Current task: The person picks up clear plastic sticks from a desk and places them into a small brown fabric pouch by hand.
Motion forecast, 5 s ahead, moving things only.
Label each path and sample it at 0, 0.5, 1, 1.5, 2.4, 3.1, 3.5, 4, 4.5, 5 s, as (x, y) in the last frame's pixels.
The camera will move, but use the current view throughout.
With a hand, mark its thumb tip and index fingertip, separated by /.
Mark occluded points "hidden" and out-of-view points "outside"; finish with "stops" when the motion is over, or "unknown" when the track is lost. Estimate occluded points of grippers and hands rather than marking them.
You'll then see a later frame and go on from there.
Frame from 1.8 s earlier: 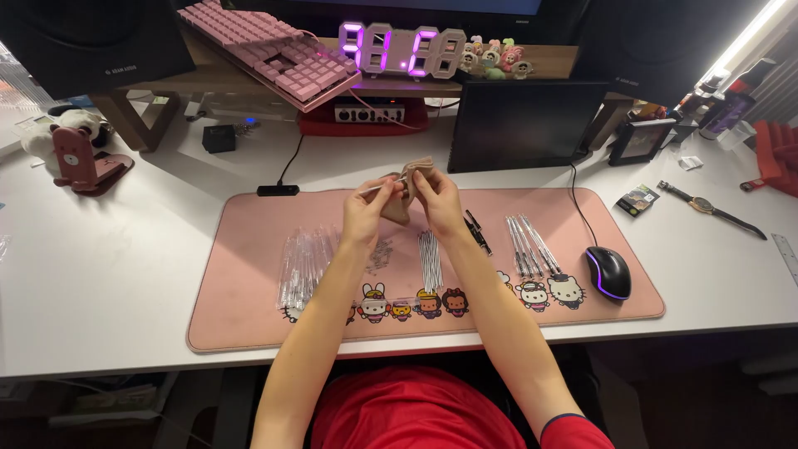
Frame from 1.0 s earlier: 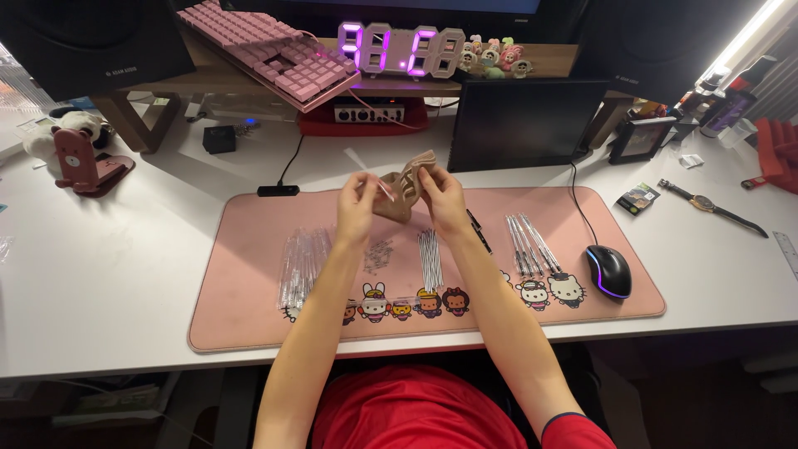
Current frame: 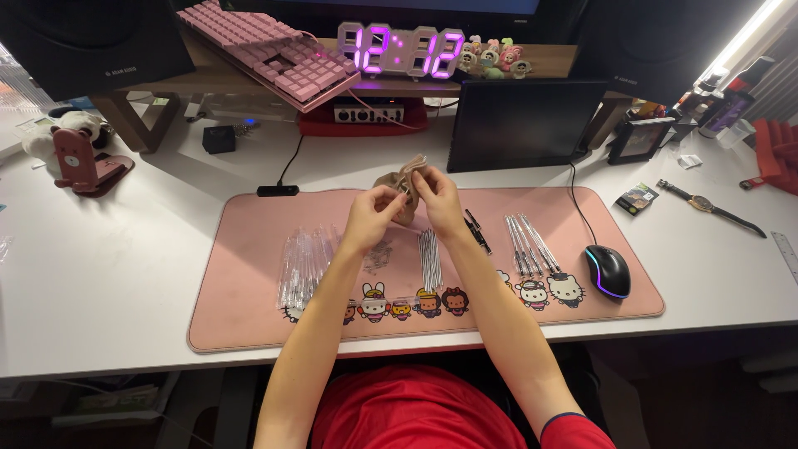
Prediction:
brown fabric cloth: (403, 188) (403, 189) (405, 189) (402, 188) (407, 188) (385, 199) (396, 190) stops
thin white pen refill: (401, 186) (406, 179) (405, 191) (403, 192) (407, 193) (376, 162) (404, 175) (432, 180) (438, 182) (445, 178)
clear plastic pen barrel: (405, 297) (405, 297) (405, 297) (405, 297) (405, 297) (405, 297) (405, 297) (405, 297) (402, 296) (398, 264)
left hand: (408, 196)/(407, 198) (407, 196)/(408, 195) (408, 201)/(408, 201) (405, 198)/(407, 197) (404, 202)/(406, 202) (377, 177)/(379, 178) (398, 191)/(400, 192) (406, 207)/(404, 202) (405, 307)/(399, 292) (424, 255)/(427, 253)
right hand: (412, 171)/(409, 179) (403, 178)/(402, 182) (411, 170)/(409, 176) (407, 174)/(406, 177) (421, 164)/(419, 170) (384, 191)/(386, 186) (418, 166)/(403, 169) (442, 163)/(437, 161) (452, 160)/(448, 159) (456, 160)/(456, 149)

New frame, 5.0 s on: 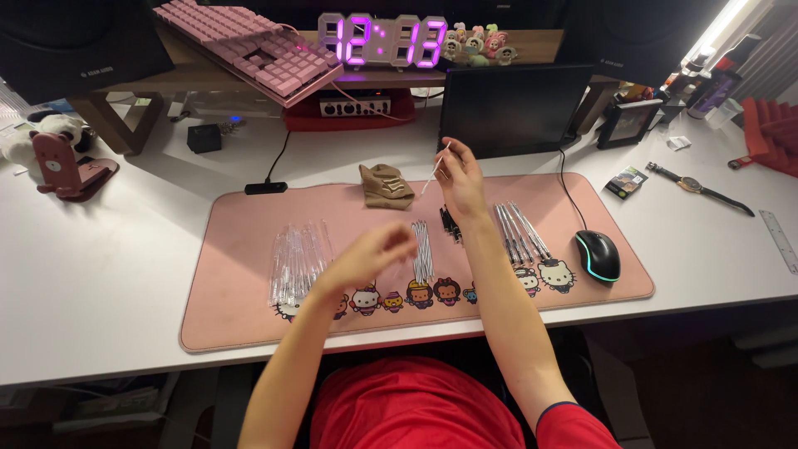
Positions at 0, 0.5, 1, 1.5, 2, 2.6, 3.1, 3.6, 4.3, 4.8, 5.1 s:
thin white pen refill: (435, 170) (431, 170) (427, 172) (424, 173) (397, 190) (378, 207) hidden hidden hidden hidden hidden
clear plastic pen barrel: (390, 258) (386, 219) (386, 228) (386, 227) (380, 222) (373, 218) (383, 233) hidden hidden (394, 306) (394, 306)
black pen grip tip: hidden hidden hidden hidden hidden hidden hidden (463, 207) (461, 180) (377, 157) (337, 152)
left hand: (416, 248)/(419, 245) (398, 200)/(401, 197) (402, 208)/(404, 204) (401, 207)/(402, 204) (394, 200)/(395, 196) (386, 192)/(384, 187) (406, 224)/(406, 211) (423, 299)/(421, 285) (417, 308)/(415, 287) (382, 167)/(383, 165) (343, 157)/(348, 163)
right hand: (446, 151)/(446, 140) (444, 153)/(450, 141) (443, 152)/(449, 142) (439, 154)/(445, 143) (405, 172)/(409, 160) (391, 183)/(388, 174) (437, 156)/(429, 154) (475, 205)/(478, 205) (465, 190)/(477, 191) (381, 173)/(382, 166) (376, 178)/(380, 162)

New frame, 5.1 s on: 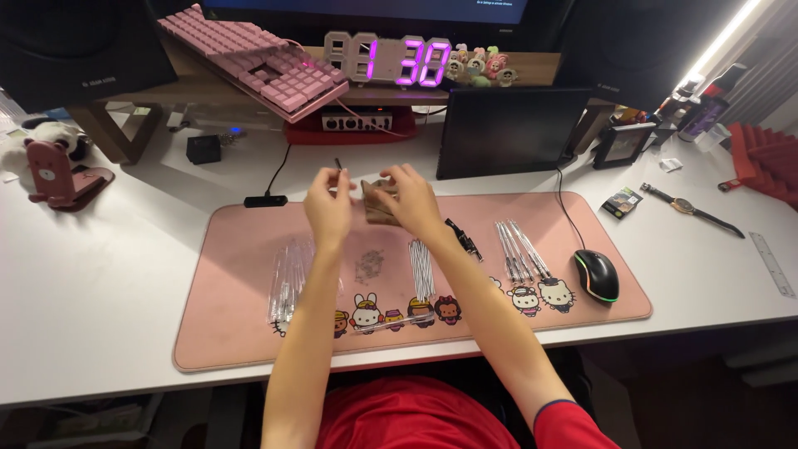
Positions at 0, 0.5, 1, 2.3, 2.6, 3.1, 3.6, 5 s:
black pen grip tip: (339, 166) (364, 172) (379, 185) (380, 186) (380, 186) (382, 185) (383, 184) hidden
left hand: (345, 171)/(350, 177) (364, 174)/(368, 179) (387, 188)/(387, 195) (381, 185)/(386, 194) (378, 182)/(382, 197) (385, 186)/(385, 186) (382, 184)/(383, 183) (396, 190)/(393, 193)
right hand: (377, 192)/(381, 177) (395, 176)/(395, 172) (394, 180)/(389, 176) (393, 183)/(392, 194) (391, 183)/(391, 190) stops

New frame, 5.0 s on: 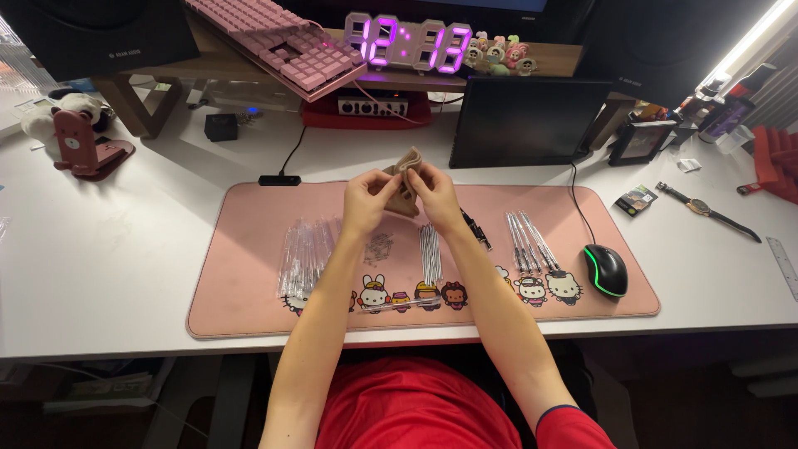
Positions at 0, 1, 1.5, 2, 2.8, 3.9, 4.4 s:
black pen grip tip: hidden (403, 178) (405, 178) (399, 176) hidden (383, 165) (388, 167)
left hand: (407, 176)/(404, 179) (402, 177)/(403, 185) (404, 179)/(401, 185) (396, 172)/(405, 194) (404, 177)/(404, 173) (391, 166)/(396, 178) (409, 176)/(404, 182)
right hand: (405, 168)/(401, 172) (416, 164)/(410, 167) (417, 164)/(411, 168) (413, 164)/(409, 172) (409, 167)/(408, 178) (420, 160)/(416, 167) (407, 168)/(404, 177)

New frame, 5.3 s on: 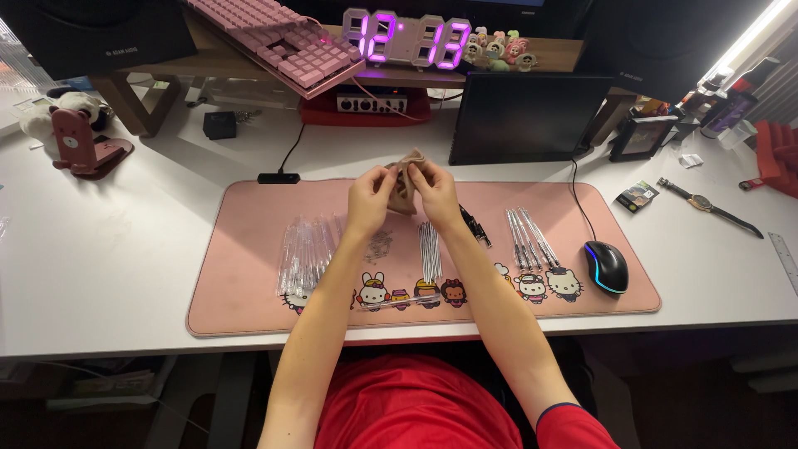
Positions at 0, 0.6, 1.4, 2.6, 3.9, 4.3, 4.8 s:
black pen grip tip: (394, 167) (390, 167) (392, 168) (392, 165) (393, 167) (390, 166) (361, 158)
left hand: (397, 167)/(398, 184) (387, 160)/(392, 180) (397, 165)/(398, 183) (381, 160)/(385, 178) (397, 167)/(395, 165) (397, 168)/(393, 163) (360, 152)/(361, 153)
right hand: (406, 161)/(403, 171) (400, 169)/(399, 169) (403, 168)/(399, 169) (413, 159)/(411, 164) (404, 164)/(404, 173) (405, 162)/(406, 172) (412, 151)/(414, 152)

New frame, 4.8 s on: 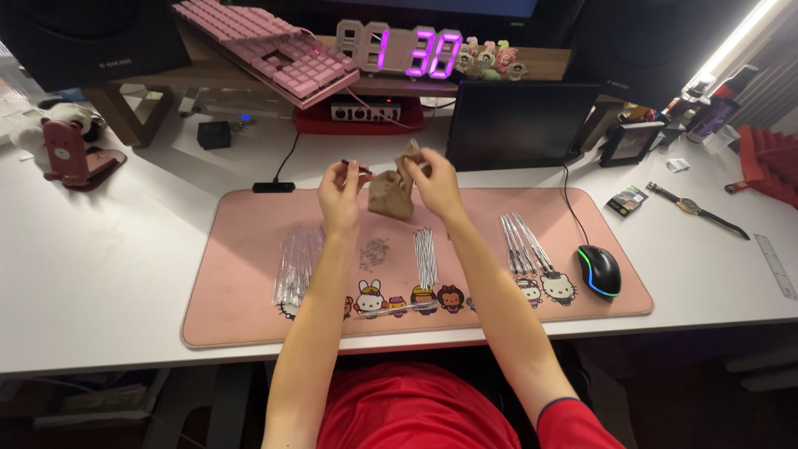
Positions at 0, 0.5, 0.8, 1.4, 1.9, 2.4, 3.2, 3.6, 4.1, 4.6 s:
clear plastic pen barrel: (397, 311) (397, 311) (397, 311) (411, 300) (413, 297) (399, 240) (390, 222) stops
black pen grip tip: (355, 167) (386, 172) (406, 178) (420, 174) (420, 173) (429, 177) stops
left hand: (354, 161)/(355, 162) (392, 177)/(393, 177) (409, 179)/(404, 179) (412, 302)/(408, 285) (415, 304)/(409, 295) (417, 234)/(415, 225) (403, 209)/(402, 201) (406, 211)/(406, 204) (405, 209)/(408, 208) (408, 215)/(409, 206)
right hand: (405, 159)/(408, 160) (394, 166)/(387, 160) (409, 177)/(406, 171) (433, 163)/(427, 158) (433, 163)/(429, 158) (439, 163)/(437, 156) stops

